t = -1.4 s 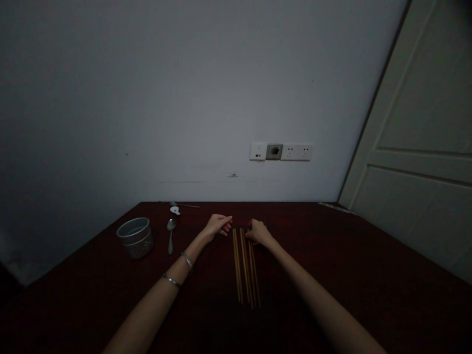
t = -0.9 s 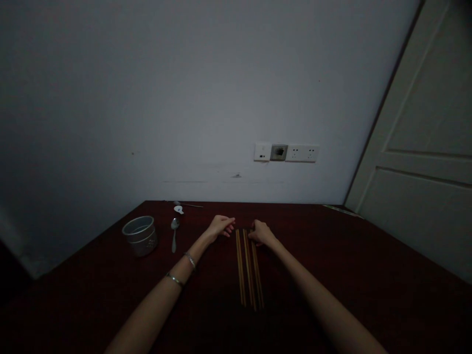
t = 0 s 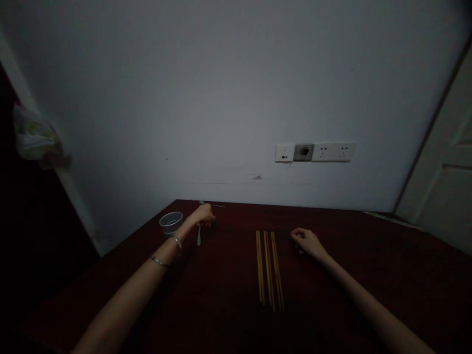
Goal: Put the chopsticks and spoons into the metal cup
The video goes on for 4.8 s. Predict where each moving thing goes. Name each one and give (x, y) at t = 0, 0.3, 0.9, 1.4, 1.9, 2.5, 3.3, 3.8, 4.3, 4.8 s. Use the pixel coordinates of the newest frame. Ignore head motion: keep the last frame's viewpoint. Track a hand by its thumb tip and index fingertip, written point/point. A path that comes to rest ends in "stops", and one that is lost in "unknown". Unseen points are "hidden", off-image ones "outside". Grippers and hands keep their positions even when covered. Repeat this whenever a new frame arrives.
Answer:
short metal spoon: (199, 233) (199, 233) (201, 234) (201, 232) (202, 229) (229, 211) (269, 211) (280, 193) (282, 216) (287, 236)
left hand: (213, 220)/(211, 223) (209, 224)/(209, 227) (202, 228)/(203, 225) (202, 228)/(201, 224) (203, 229)/(202, 230) (230, 212)/(230, 214) (272, 211)/(271, 213) (268, 195)/(263, 199) (278, 220)/(278, 218) (291, 229)/(290, 231)
right hand: (292, 235)/(292, 236) (295, 236)/(294, 238) (296, 238)/(294, 240) (296, 238)/(294, 240) (295, 238)/(294, 240) (294, 235)/(292, 238) (264, 235)/(263, 233) (280, 216)/(279, 219) (291, 222)/(291, 228) (289, 213)/(290, 218)

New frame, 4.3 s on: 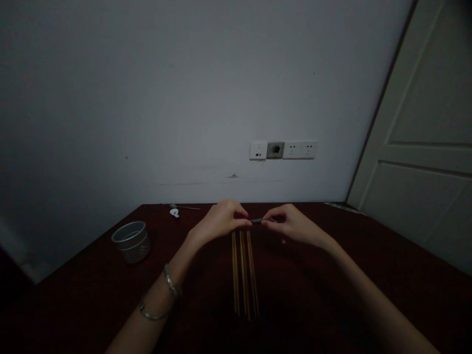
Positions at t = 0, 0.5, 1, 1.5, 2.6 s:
short metal spoon: (252, 222) (258, 242) (266, 249) (263, 256) (259, 256)
left hand: (250, 224)/(250, 221) (264, 230)/(263, 232) (248, 218)/(247, 227) (229, 216)/(230, 224) (223, 224)/(224, 230)
right hand: (263, 224)/(263, 230) (261, 214)/(262, 219) (262, 222)/(261, 224) (255, 233)/(258, 236) (251, 237)/(257, 239)

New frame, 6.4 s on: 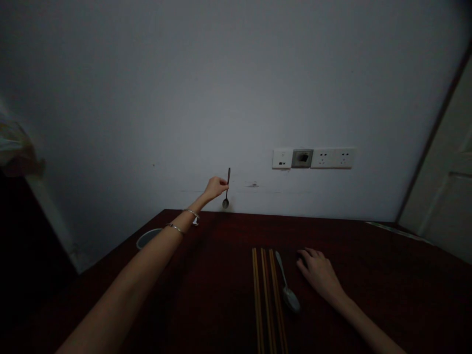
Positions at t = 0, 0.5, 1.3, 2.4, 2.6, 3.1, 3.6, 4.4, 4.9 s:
long thin metal spoon: (227, 189) (243, 208) (258, 228) (291, 267) (293, 271) (307, 277) (305, 287) (300, 290) (300, 291)
left hand: (227, 187)/(227, 188) (244, 202)/(244, 203) (259, 220)/(257, 220) (294, 251)/(289, 252) (290, 249)/(287, 256) (255, 229)/(255, 236) (239, 227)/(240, 232) (243, 231)/(243, 237) (243, 232)/(243, 237)
right hand: (301, 259)/(298, 253) (300, 259)/(298, 252) (302, 258)/(300, 245) (283, 227)/(286, 229) (284, 231)/(286, 233) (293, 241)/(298, 245) (289, 252)/(295, 255) (288, 259)/(295, 263) (288, 261)/(295, 265)

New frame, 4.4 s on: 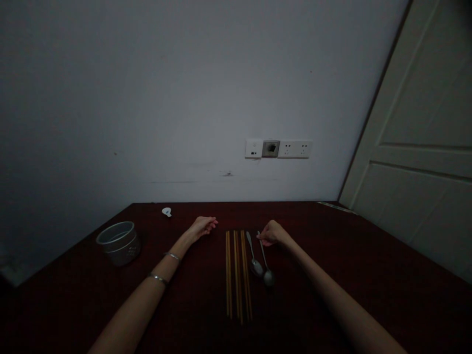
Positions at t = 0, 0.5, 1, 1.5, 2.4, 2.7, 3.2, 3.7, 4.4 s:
white ceramic spoon: (167, 211) (167, 211) (167, 211) (167, 211) (167, 211) (167, 211) (166, 214) (166, 214) (216, 206)
left hand: (217, 218)/(217, 223) (217, 219)/(217, 224) (217, 219)/(218, 224) (217, 219)/(217, 225) (185, 187)/(187, 190) (171, 217)/(176, 220) (169, 215)/(172, 218) (174, 213)/(177, 214) (203, 199)/(200, 209)
right hand: (256, 237)/(261, 240) (256, 239)/(262, 241) (255, 239)/(262, 242) (271, 218)/(272, 217) (273, 229)/(275, 222) stops

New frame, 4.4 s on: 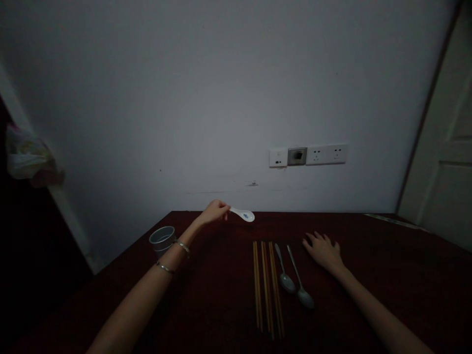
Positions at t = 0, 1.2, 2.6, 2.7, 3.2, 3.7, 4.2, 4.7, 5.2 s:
white ceramic spoon: (243, 214) (269, 249) (306, 264) (306, 265) stops
left hand: (231, 208)/(228, 217) (267, 216)/(260, 232) (241, 221)/(244, 233) (241, 221)/(244, 233) (241, 223)/(244, 234) (243, 225)/(246, 236) stops
right hand: (305, 241)/(307, 235) (266, 230)/(267, 234) (300, 249)/(306, 255) (300, 251)/(305, 257) (299, 254)/(306, 259) (300, 254)/(306, 259) (300, 254)/(306, 258) (307, 238)/(311, 246) (322, 243)/(322, 238)

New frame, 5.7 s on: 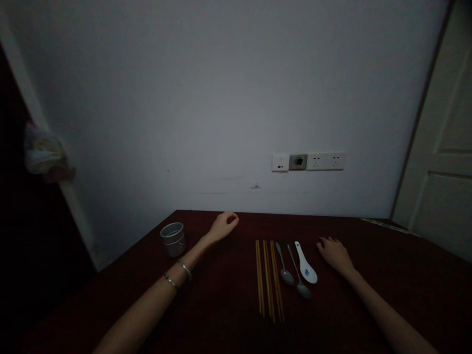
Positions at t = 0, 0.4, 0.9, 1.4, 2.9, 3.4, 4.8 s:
metal cup: (173, 240) (173, 240) (173, 240) (173, 241) (273, 220) stops
left hand: (237, 220)/(238, 220) (190, 215)/(189, 205) (168, 239)/(167, 220) (175, 239)/(174, 227) (276, 218)/(271, 208) (277, 220)/(272, 210) (261, 212)/(259, 204)

